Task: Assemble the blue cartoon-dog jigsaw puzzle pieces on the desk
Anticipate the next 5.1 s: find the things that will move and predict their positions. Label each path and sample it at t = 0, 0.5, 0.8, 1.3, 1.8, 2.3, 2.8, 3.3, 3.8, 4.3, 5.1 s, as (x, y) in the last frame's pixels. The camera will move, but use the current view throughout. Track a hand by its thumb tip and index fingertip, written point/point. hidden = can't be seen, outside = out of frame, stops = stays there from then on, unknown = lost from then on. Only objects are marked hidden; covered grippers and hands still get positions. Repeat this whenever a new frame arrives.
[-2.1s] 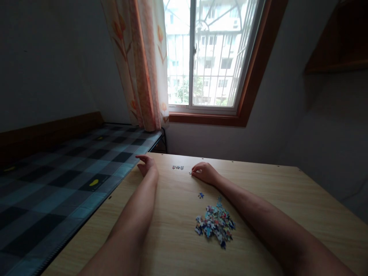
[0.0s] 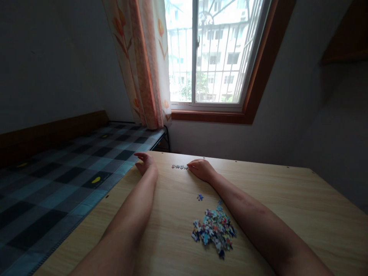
blue-purple jigsaw piece: (200, 198) (200, 198) (200, 198) (200, 198) (200, 198) (200, 198) (200, 198) (200, 198) (200, 198) (200, 198) (177, 174)
left hand: (152, 152)/(148, 148) (150, 152)/(148, 148) (154, 154)/(150, 151) (154, 155)/(150, 150) (153, 157)/(150, 152) (155, 159)/(152, 154) (152, 159)/(148, 159) (145, 163)/(145, 164) (145, 163)/(146, 163) (191, 188)/(194, 186) (167, 175)/(169, 177)
right hand: (189, 167)/(186, 168) (189, 167)/(187, 170) (188, 168)/(186, 169) (188, 167)/(186, 169) (188, 167)/(186, 170) (193, 166)/(189, 160) (193, 176)/(191, 163) (198, 187)/(193, 173) (216, 188)/(211, 177) (219, 180)/(214, 175) (221, 183)/(216, 182)

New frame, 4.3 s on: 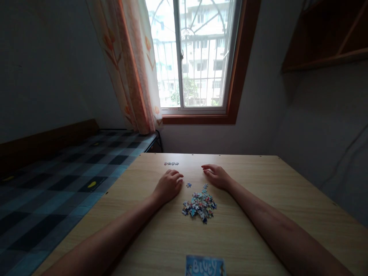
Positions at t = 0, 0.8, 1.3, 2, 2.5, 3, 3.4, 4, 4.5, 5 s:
blue-purple jigsaw piece: (189, 186) (169, 171) (160, 164) stops
left hand: (181, 180)/(184, 178) (160, 172)/(162, 174) (159, 164)/(161, 162) (160, 164)/(163, 164) (161, 164)/(164, 164) (160, 163)/(163, 163) (161, 164)/(163, 164) (161, 163)/(161, 162) (185, 176)/(175, 182) (195, 190)/(184, 194)
right hand: (205, 171)/(201, 168) (206, 173)/(202, 173) (206, 173)/(203, 174) (206, 174)/(202, 175) (206, 174)/(202, 175) (206, 174)/(203, 175) (206, 174)/(202, 175) (206, 174)/(202, 175) (206, 182)/(198, 176) (205, 186)/(197, 174)

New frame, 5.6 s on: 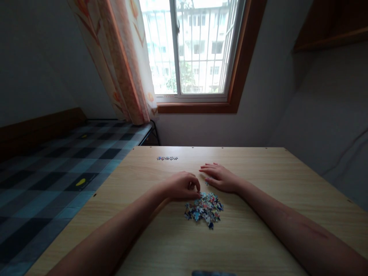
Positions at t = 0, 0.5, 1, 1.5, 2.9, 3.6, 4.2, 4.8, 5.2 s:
purple multicolored jigsaw piece: (199, 194) (192, 182) (156, 166) (157, 162) stops
pale blue jigsaw piece: hidden (201, 189) (201, 189) (201, 189) (201, 189) (201, 190) (186, 183) (175, 166) (175, 161)
left hand: (199, 197)/(199, 193) (193, 182)/(191, 182) (158, 166)/(154, 166) (157, 162)/(155, 163) (155, 159)/(153, 161) (197, 189)/(204, 190) (181, 183)/(184, 183) (172, 164)/(173, 167) (172, 162)/(172, 165)

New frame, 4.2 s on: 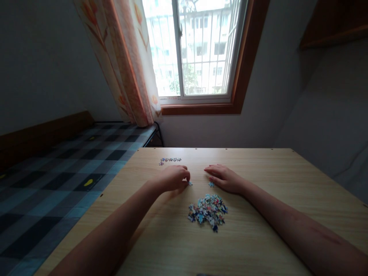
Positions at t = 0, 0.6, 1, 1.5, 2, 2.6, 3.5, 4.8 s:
pale blue jigsaw piece: (190, 184) (179, 167) (179, 162) stops
left hand: (185, 184)/(188, 184) (176, 165)/(176, 168) (176, 163)/(176, 166) (176, 163)/(175, 166) (136, 151)/(141, 151) (193, 182)/(179, 185) (199, 200)/(188, 196) (204, 199)/(211, 197)
right hand: (209, 178)/(203, 172) (210, 178)/(203, 172) (209, 178)/(203, 172) (210, 178)/(203, 172) (209, 179)/(203, 172) (210, 181)/(203, 172) (209, 192)/(201, 175) (212, 173)/(206, 171)

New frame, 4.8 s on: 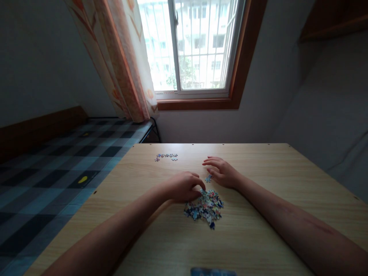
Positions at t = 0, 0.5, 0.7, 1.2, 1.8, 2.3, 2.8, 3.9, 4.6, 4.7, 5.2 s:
light blue and white jigsaw piece: (203, 192) (198, 181) (196, 177) (191, 175) (177, 172) (166, 170) (164, 165) (160, 162) stops
left hand: (199, 195)/(206, 193) (196, 186)/(197, 180) (196, 180)/(195, 174) (192, 175)/(192, 177) (168, 174)/(165, 177) (170, 182)/(169, 172) (172, 179)/(168, 169) (168, 172)/(161, 170) (168, 169)/(162, 164) stops
right hand: (208, 169)/(202, 166) (208, 169)/(202, 166) (208, 170)/(202, 168) (208, 170)/(203, 170) (207, 169)/(203, 169) (208, 171)/(204, 171) (209, 171)/(204, 172) stops

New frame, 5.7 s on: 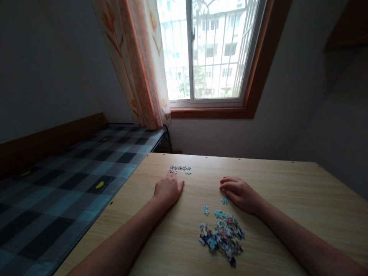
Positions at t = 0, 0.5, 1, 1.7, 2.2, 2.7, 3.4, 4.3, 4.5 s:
light turquoise jigsaw piece: (206, 210) (206, 210) (206, 210) (206, 210) (206, 210) (206, 210) (206, 208) (206, 202) (206, 202)
left hand: (182, 181)/(175, 174) (169, 178)/(170, 173) (170, 179)/(169, 174) (170, 179)/(171, 174) (174, 180)/(174, 178) (178, 180)/(182, 176) (206, 214)/(206, 206) (206, 219)/(195, 212) (205, 214)/(195, 211)
right hand: (226, 190)/(220, 192) (225, 190)/(220, 191) (225, 190)/(220, 192) (225, 190)/(220, 192) (225, 190)/(220, 192) (225, 190)/(220, 192) (225, 190)/(220, 192) (223, 209)/(214, 189) (223, 207)/(214, 189)

